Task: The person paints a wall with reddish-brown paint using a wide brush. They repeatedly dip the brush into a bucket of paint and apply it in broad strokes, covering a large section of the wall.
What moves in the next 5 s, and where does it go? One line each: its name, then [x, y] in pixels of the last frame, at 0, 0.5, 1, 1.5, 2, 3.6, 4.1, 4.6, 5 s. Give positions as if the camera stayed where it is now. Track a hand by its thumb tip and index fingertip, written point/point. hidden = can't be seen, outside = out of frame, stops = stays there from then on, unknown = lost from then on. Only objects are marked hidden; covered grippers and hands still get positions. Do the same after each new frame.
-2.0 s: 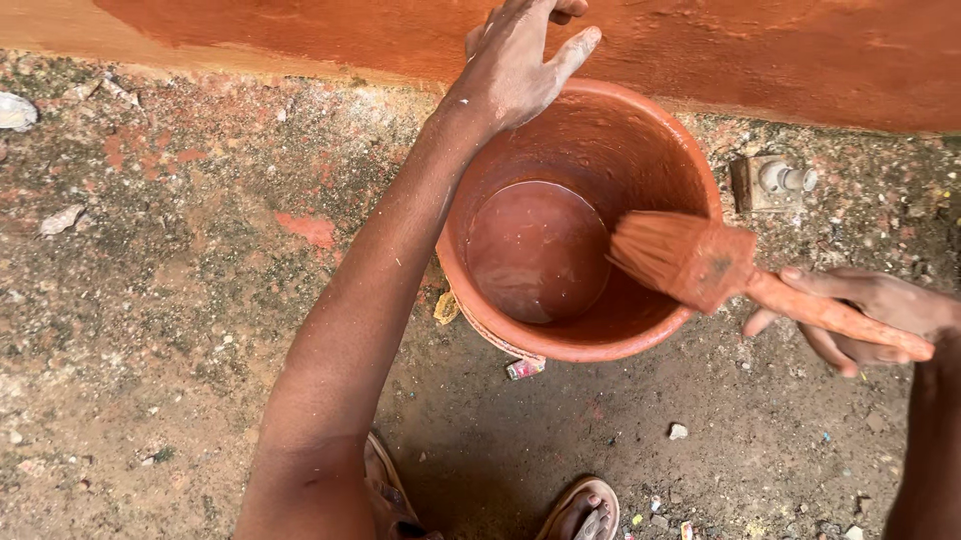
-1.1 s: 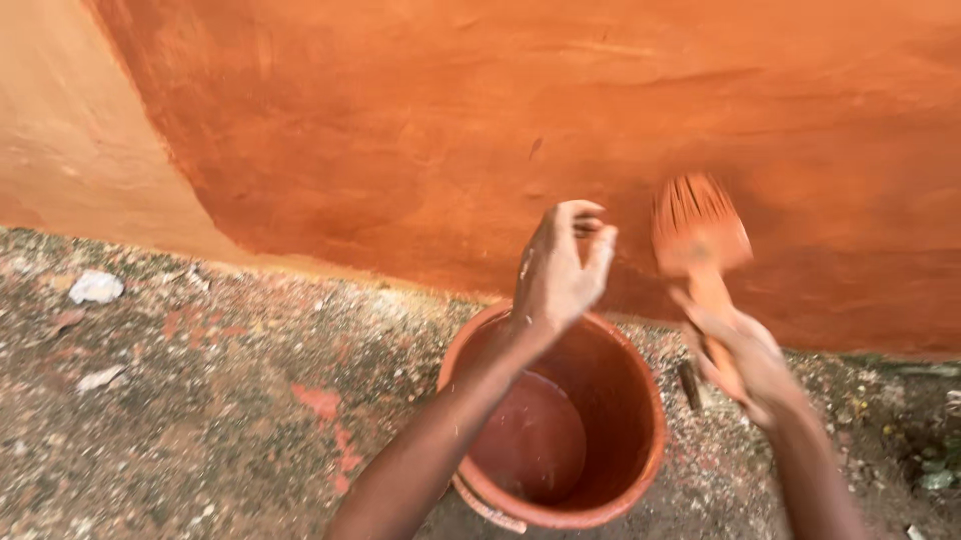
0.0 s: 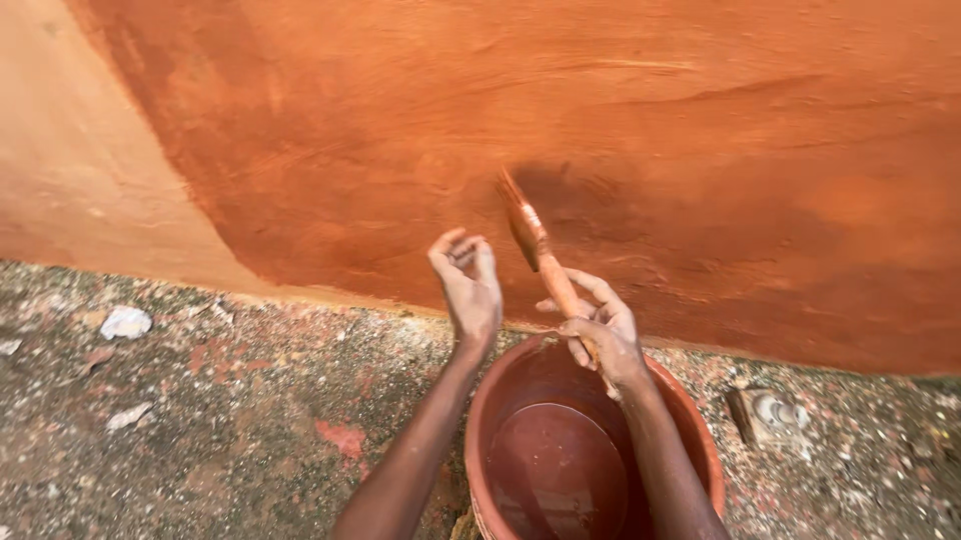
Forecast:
wide paintbrush: [542, 256] [663, 246] [710, 260] [627, 252] [548, 234] [427, 120] [575, 124] [734, 147] [432, 88]
left hand: [487, 239]/[461, 223] [537, 264]/[519, 253] [622, 291]/[597, 257] [620, 301]/[598, 265] [532, 305]/[508, 253] [416, 202]/[401, 164] [555, 177]/[572, 174] [679, 202]/[708, 207] [467, 167]/[486, 160]
right hand: [567, 327]/[565, 274] [657, 309]/[669, 267] [678, 307]/[709, 277] [645, 294]/[630, 273] [606, 316]/[593, 301] [684, 293]/[646, 285] [639, 291]/[612, 286] [704, 283]/[675, 276] [656, 298]/[635, 292]

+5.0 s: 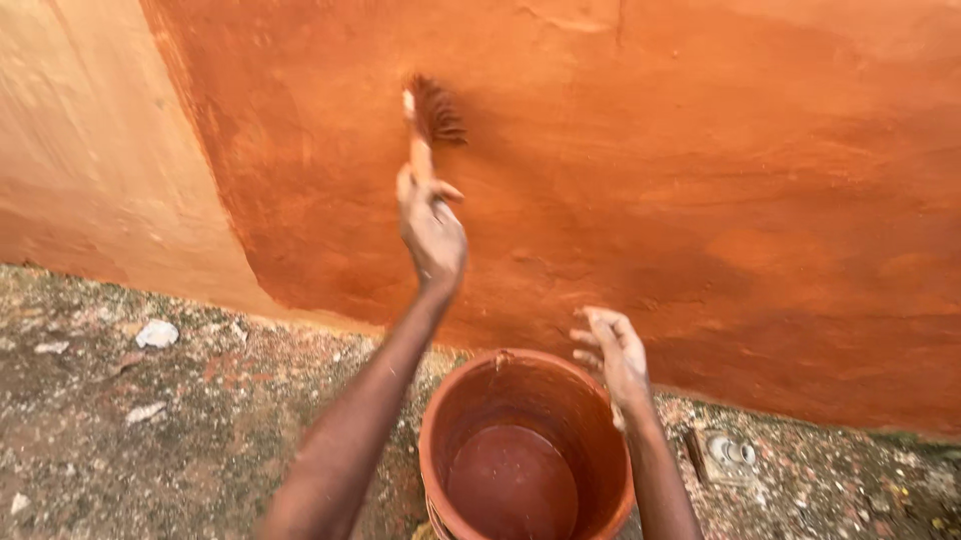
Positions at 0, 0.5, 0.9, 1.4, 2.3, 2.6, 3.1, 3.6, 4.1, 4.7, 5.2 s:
wide paintbrush: [420, 143] [618, 260] [675, 207] [491, 217] [530, 278] [725, 282] [506, 286] [515, 275] [427, 276] [434, 279] [530, 287]
left hand: [446, 202]/[459, 197] [599, 302]/[592, 277] [521, 259]/[517, 229] [449, 227]/[444, 211] [472, 248]/[468, 238] [437, 254]/[434, 249] [490, 299]/[495, 318] [500, 301]/[508, 305] [440, 298]/[445, 300] [441, 301]/[448, 307] [523, 322]/[525, 313]
right hand: [597, 317]/[585, 313] [609, 291]/[620, 282] [645, 227]/[689, 209] [503, 245]/[514, 215] [541, 307]/[555, 275] [689, 304]/[725, 292] [499, 314]/[514, 291] [504, 360]/[519, 328] [507, 354]/[513, 334] [551, 352]/[553, 340] [548, 332]/[553, 334]

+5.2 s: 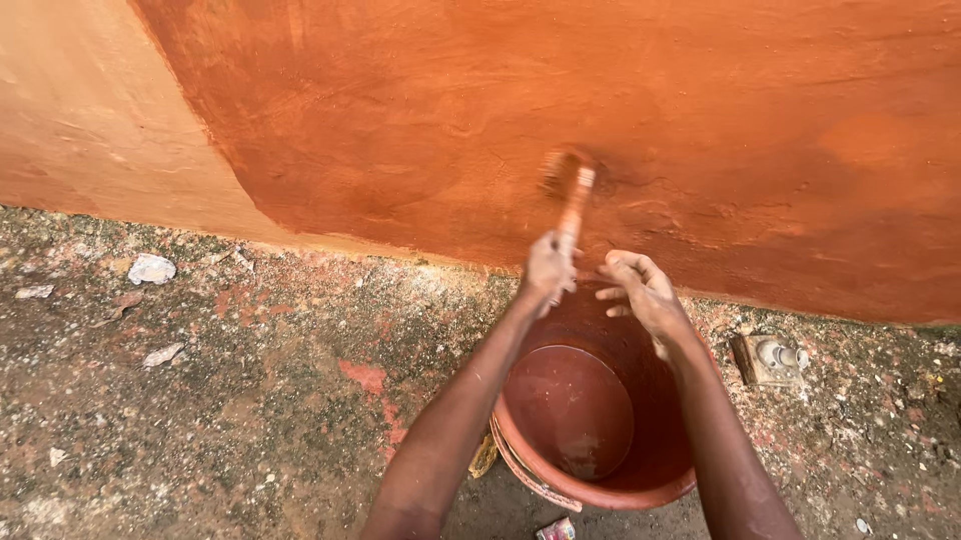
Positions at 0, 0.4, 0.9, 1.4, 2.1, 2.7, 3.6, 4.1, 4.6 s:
wide paintbrush: [574, 204] [645, 237] [672, 256] [609, 233] [572, 228] [639, 216] [597, 201] [738, 219] [606, 210]
left hand: [569, 245]/[567, 234] [620, 283]/[615, 239] [540, 231]/[517, 208] [515, 215]/[488, 201] [517, 216]/[493, 201] [517, 214]/[496, 202] [507, 214]/[485, 201] [508, 212]/[488, 200] [515, 213]/[494, 200]
right hand: [614, 256]/[611, 257] [621, 246]/[610, 254] [665, 249]/[648, 247] [628, 249]/[616, 245] [573, 273]/[586, 234] [611, 253]/[641, 227] [587, 254]/[615, 222] [710, 242]/[730, 237] [617, 262]/[625, 227]

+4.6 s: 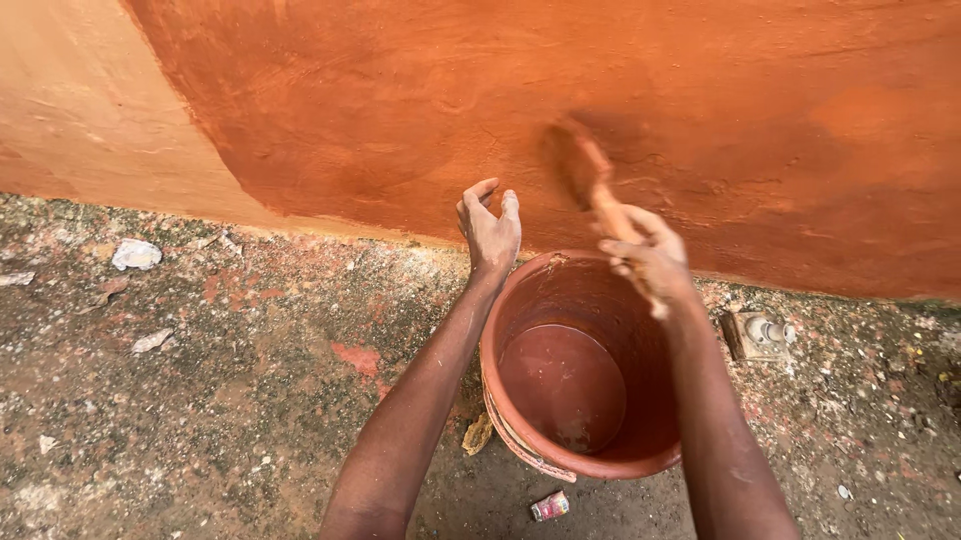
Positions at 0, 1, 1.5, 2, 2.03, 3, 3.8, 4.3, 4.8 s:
wide paintbrush: [601, 192] [646, 217] [610, 334] [597, 341] [596, 344] [693, 322] [864, 352] [697, 320] [846, 350]
left hand: [511, 196]/[490, 184] [478, 174]/[463, 173] [532, 191]/[523, 193] [544, 219]/[522, 214] [543, 218]/[522, 213] [593, 217]/[572, 205] [606, 221]/[586, 209] [619, 230]/[599, 214] [610, 226]/[589, 212]
right hand: [612, 243]/[619, 209] [686, 275]/[689, 242] [644, 324]/[644, 317] [607, 337]/[611, 326] [607, 341]/[610, 330] [775, 281]/[761, 296] [959, 358]/[921, 352] [776, 261]/[756, 288] outside/[954, 327]

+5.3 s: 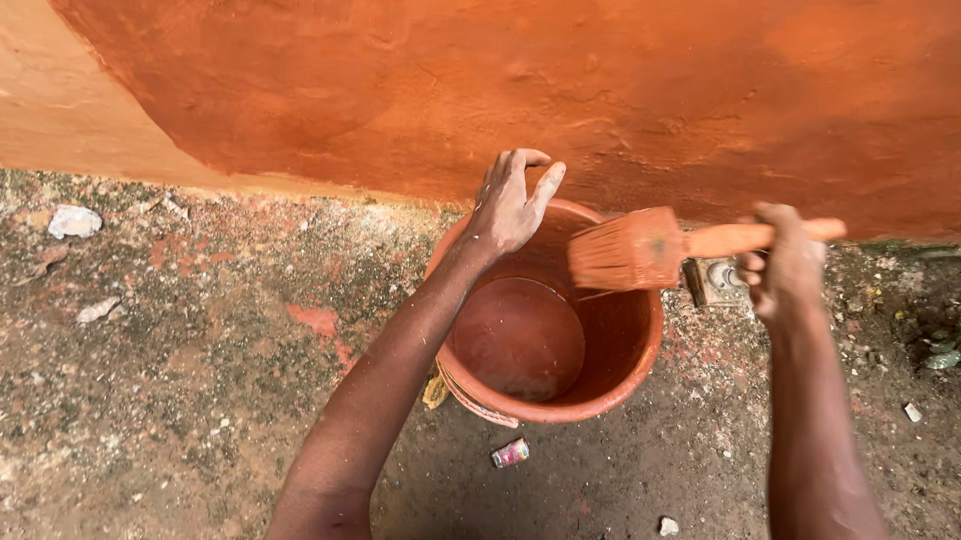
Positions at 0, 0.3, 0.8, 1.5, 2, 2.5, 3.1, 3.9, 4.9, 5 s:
wide paintbrush: [685, 245] [681, 264] [787, 304] [833, 213] outside hidden hidden hidden hidden hidden
left hand: [559, 171]/[540, 158] [549, 174]/[530, 162] [548, 177]/[531, 164] [668, 116]/[638, 114] outside unknown
right hand: [765, 209]/[755, 226] [759, 225]/[752, 235] [877, 291]/[883, 295] [904, 260]/[857, 255] outside unknown

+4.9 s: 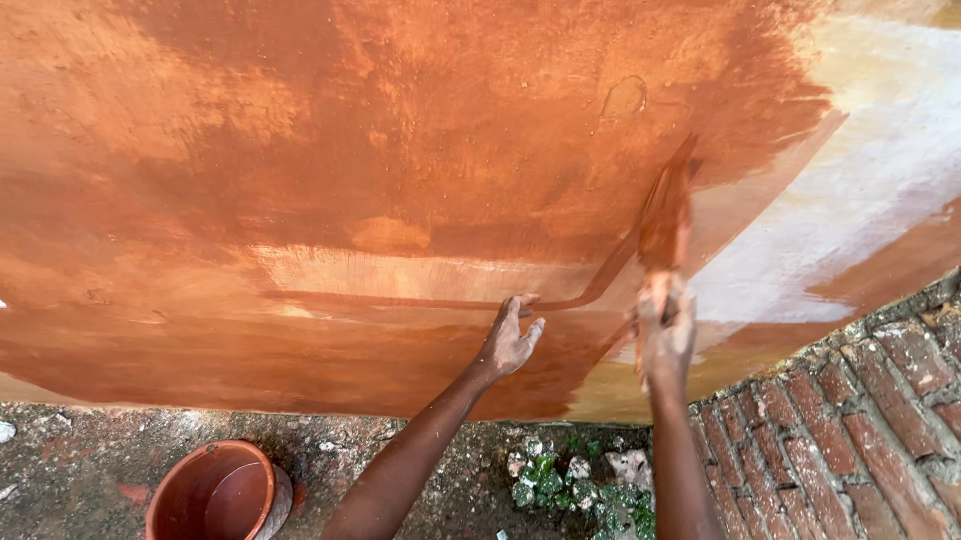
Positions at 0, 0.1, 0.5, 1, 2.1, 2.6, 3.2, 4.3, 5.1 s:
wide paintbrush: [661, 270] [642, 287] [602, 332] [581, 353] [399, 345] [291, 344] [468, 354] [392, 323] [407, 318]
left hand: [539, 322]/[531, 298] [536, 325]/[528, 303] [520, 342]/[511, 324] [476, 355]/[465, 339] [314, 329]/[309, 314] [257, 315]/[244, 305] [289, 317]/[279, 303] [259, 325]/[253, 318] [196, 310]/[206, 332]
right hand: [645, 291]/[664, 273] [627, 309]/[643, 292] [593, 361]/[610, 345] [567, 372]/[583, 358] [380, 360]/[406, 346] [279, 372]/[305, 351] [439, 363]/[478, 353] [368, 345]/[404, 322] [369, 351]/[414, 324]

